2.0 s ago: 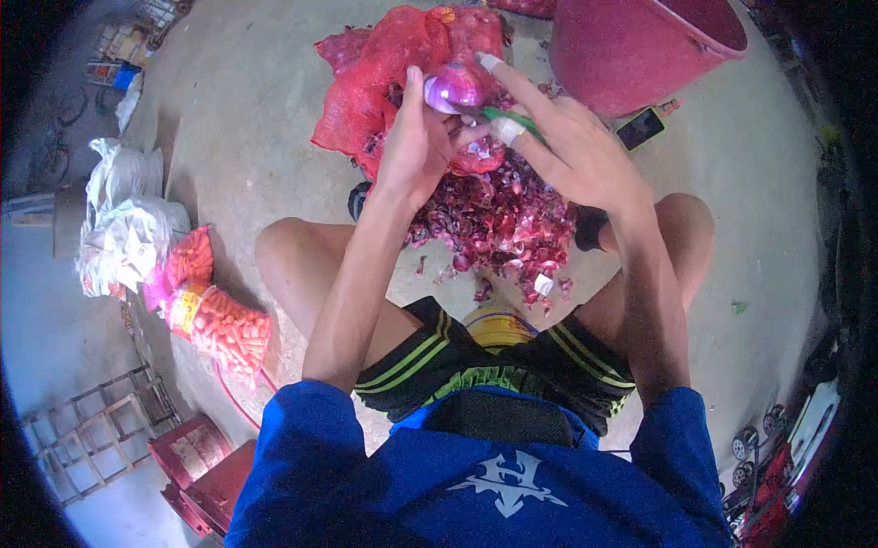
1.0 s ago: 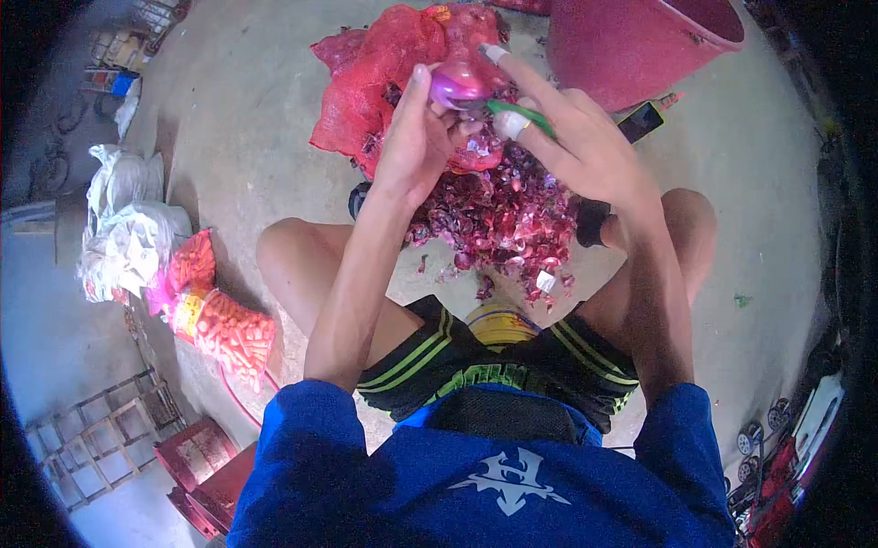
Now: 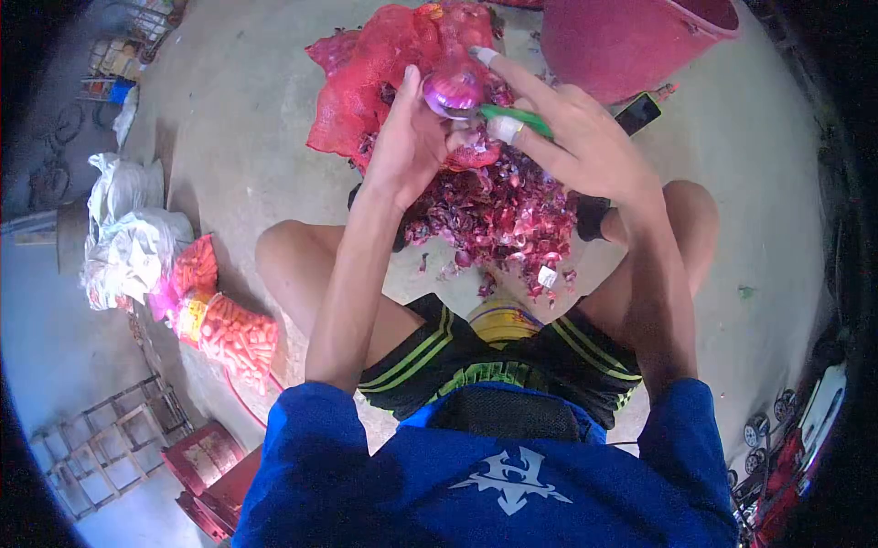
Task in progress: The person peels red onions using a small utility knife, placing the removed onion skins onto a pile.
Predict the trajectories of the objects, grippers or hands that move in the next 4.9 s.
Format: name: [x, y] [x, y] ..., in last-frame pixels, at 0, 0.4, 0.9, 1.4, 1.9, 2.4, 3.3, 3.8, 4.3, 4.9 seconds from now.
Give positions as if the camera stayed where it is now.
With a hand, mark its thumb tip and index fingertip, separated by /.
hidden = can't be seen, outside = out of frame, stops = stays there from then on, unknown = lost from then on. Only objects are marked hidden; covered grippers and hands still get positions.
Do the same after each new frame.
peeled red onion: [453, 90] [438, 86] [458, 76] [436, 79] [457, 91] [437, 76] [441, 76] [438, 75] [430, 78] [425, 76]
green utility knife: [503, 116] [522, 108] [514, 103] [490, 95] [520, 87] [597, 64] [501, 101] [490, 93] [480, 85] [478, 90]
left hand: [413, 66]/[468, 71] [397, 67]/[442, 67] [453, 99]/[440, 56] [442, 95]/[427, 56] [454, 107]/[443, 62] [439, 103]/[420, 46] [435, 97]/[417, 47] [450, 100]/[417, 48] [413, 85]/[397, 49] [452, 110]/[400, 47]
right hand: [518, 124]/[491, 51] [528, 116]/[503, 43] [521, 116]/[492, 44] [502, 114]/[466, 68] [512, 89]/[477, 49] [596, 27]/outside [508, 116]/[489, 29] [494, 110]/[483, 27] [494, 102]/[482, 22] [486, 112]/[476, 32]

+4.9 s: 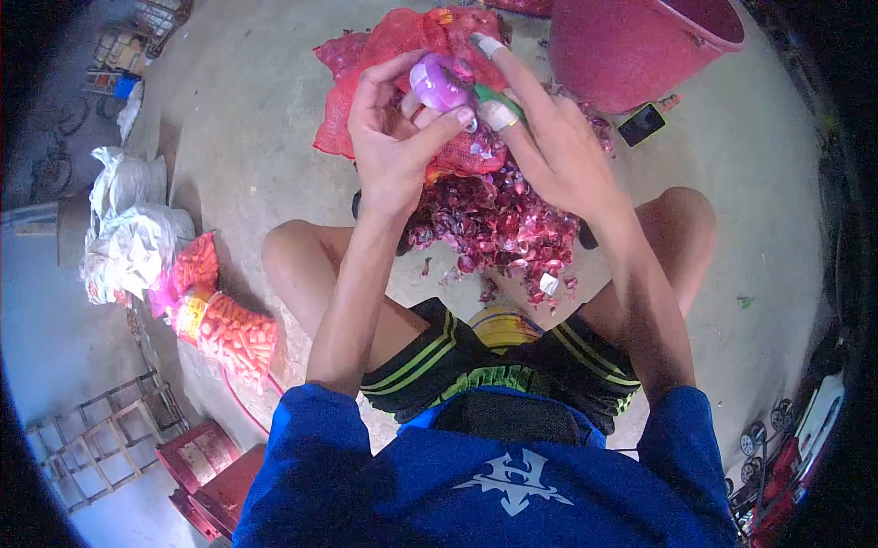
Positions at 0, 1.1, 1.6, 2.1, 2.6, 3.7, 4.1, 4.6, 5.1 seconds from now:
peeled red onion: [442, 82] [438, 80] [467, 83] [642, 179] hidden hidden hidden hidden hidden
red onion with dark skin: hidden hidden hidden hidden hidden hidden hidden [384, 107] [391, 83]
green utility knife: [494, 99] [488, 74] [522, 71] [582, 116] [620, 150] [581, 122] [584, 123] [581, 129] [523, 101]
left hand: [468, 117]/[418, 53] [463, 106]/[403, 65] [444, 89]/[448, 61] [625, 206]/[667, 146] [500, 68]/[494, 50] [410, 87]/[408, 85] [405, 112]/[403, 93] [381, 123]/[377, 69] [352, 81]/[388, 73]
right hand: [501, 120]/[494, 41] [501, 92]/[484, 41] [530, 88]/[520, 39] [572, 189]/[582, 159] [613, 163]/[617, 125] [586, 138]/[579, 99] [583, 137]/[579, 102] [579, 140]/[573, 106] [527, 120]/[509, 80]

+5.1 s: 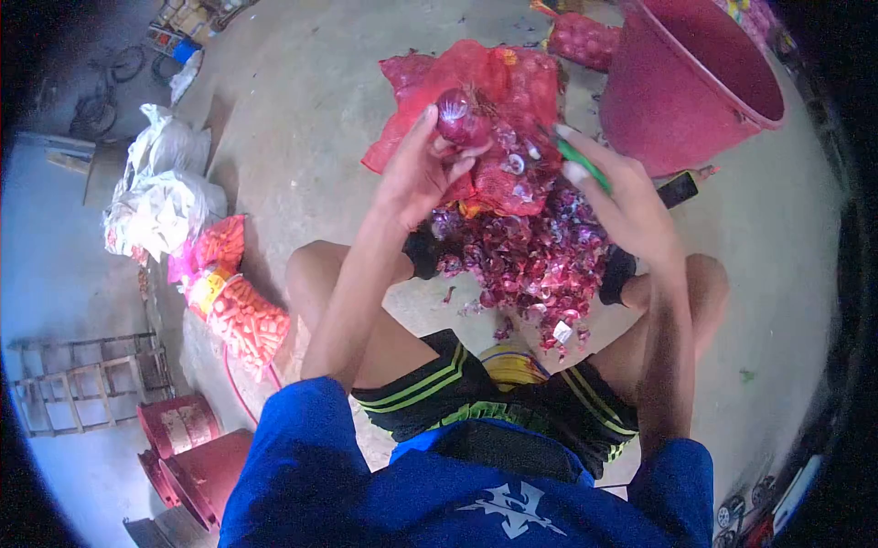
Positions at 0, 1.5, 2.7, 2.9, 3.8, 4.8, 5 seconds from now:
red onion with dark skin: [462, 118] [495, 136] [520, 161] [520, 156] [510, 137] [500, 128] [504, 126]
green utility knife: [578, 160] [543, 168] [559, 151] [580, 133] [552, 160] [572, 138] [565, 158]
left hand: [429, 108]/[460, 107] [521, 167]/[482, 111] [523, 183]/[507, 128] [516, 179]/[518, 117] [518, 171]/[498, 104] [480, 147]/[486, 96] [481, 140]/[486, 92]
right hand: [579, 178]/[569, 138] [555, 189]/[551, 120] [561, 166]/[549, 112] [589, 149]/[576, 104] [557, 175]/[549, 112] [579, 151]/[567, 114] [566, 156]/[555, 114]

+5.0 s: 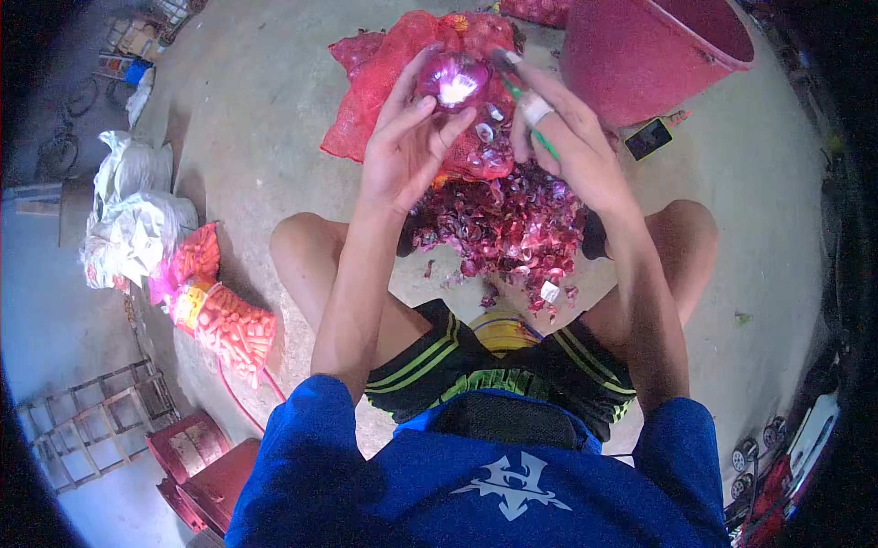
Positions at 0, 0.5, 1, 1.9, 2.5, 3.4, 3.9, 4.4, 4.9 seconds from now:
red onion with dark skin: [454, 82] [455, 99] [463, 84] [433, 82] [451, 98] [469, 117] [426, 81] [431, 99] [424, 99]
green utility knife: [524, 107] [508, 94] [561, 65] [484, 102] [502, 109] [556, 53] [505, 103] [503, 117] [494, 112]
left hand: [430, 99]/[431, 51] [467, 101]/[452, 57] [434, 87]/[457, 72] [427, 93]/[418, 67] [416, 86]/[445, 77] [463, 128]/[462, 69] [410, 86]/[420, 70] [466, 110]/[409, 68] [457, 109]/[395, 70]
right hand: [525, 103]/[509, 63] [516, 111]/[494, 76] [565, 85]/[554, 48] [491, 126]/[494, 63] [505, 124]/[486, 62] [557, 71]/[546, 38] [520, 120]/[507, 64] [506, 132]/[496, 64] [494, 130]/[492, 62]

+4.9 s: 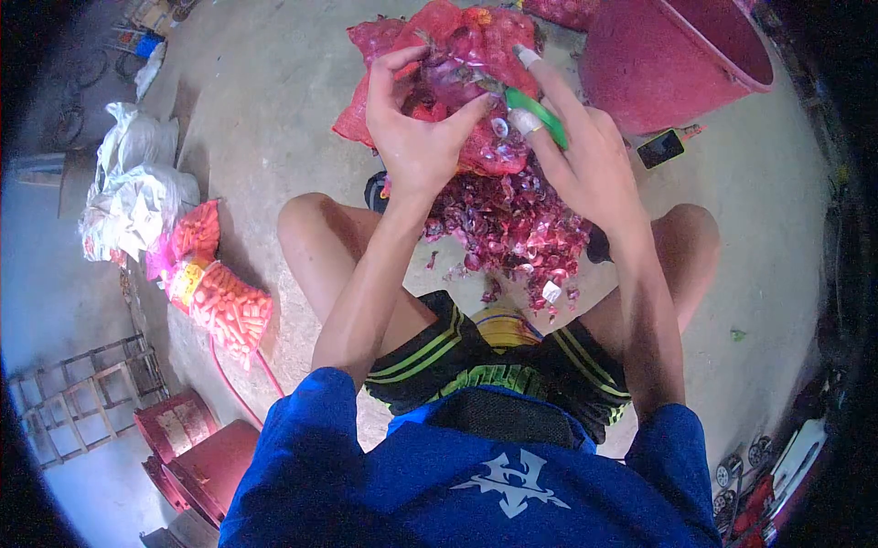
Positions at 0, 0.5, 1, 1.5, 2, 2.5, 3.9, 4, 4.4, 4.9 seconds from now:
red onion with dark skin: [456, 85] [469, 88] [486, 88] [462, 75] [474, 84] [491, 88] [484, 86] [491, 91] [487, 95] [487, 110]
green utility knife: [527, 105] [529, 101] [549, 69] [545, 90] [548, 114] [547, 102] [550, 117] [548, 113] [545, 121] [568, 105]
left hand: [487, 98]/[428, 53] [497, 108]/[442, 58] [498, 122]/[458, 62] [453, 91]/[445, 56] [488, 105]/[460, 47] [500, 109]/[464, 56] [492, 107]/[466, 60] [503, 116]/[471, 60] [509, 121]/[476, 63] [494, 138]/[473, 73]
right hand: [525, 123]/[530, 55] [531, 116]/[521, 72] [555, 84]/[541, 43] [557, 115]/[552, 51] [545, 128]/[549, 54] [548, 125]/[552, 52] [556, 132]/[553, 55] [551, 130]/[549, 55] [547, 134]/[534, 59] [563, 96]/[565, 51]

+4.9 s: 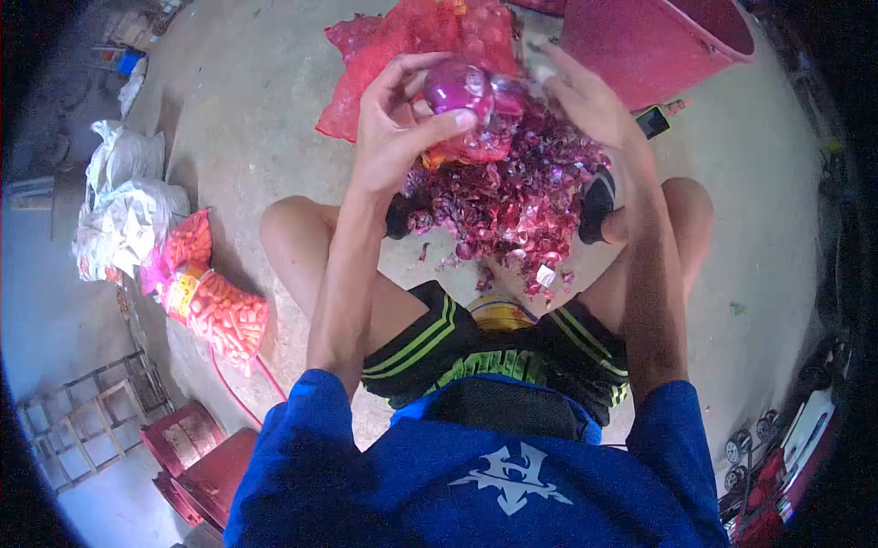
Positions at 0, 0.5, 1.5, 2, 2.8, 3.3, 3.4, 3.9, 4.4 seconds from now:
red onion with dark skin: [460, 90] [433, 71] [455, 71] [448, 64] [459, 74] [471, 81] [458, 76] [466, 83] [456, 87]
green utility knife: [543, 82] [503, 96] [508, 56] [505, 76] [516, 56] [568, 38] [554, 52] [518, 87] [557, 41]
left hand: [468, 116]/[444, 56] [457, 93]/[411, 45] [470, 96]/[433, 37] [464, 85]/[424, 38] [458, 75]/[458, 50] [466, 94]/[466, 48] [451, 84]/[455, 49] [457, 90]/[459, 58] [474, 95]/[453, 38]
right hand: [537, 73]/[536, 29] [520, 107]/[505, 37] [516, 72]/[496, 36] [516, 91]/[500, 34] [522, 70]/[502, 36] [571, 52]/[561, 19] [561, 61]/[552, 17] [530, 106]/[499, 56] [567, 54]/[553, 13]

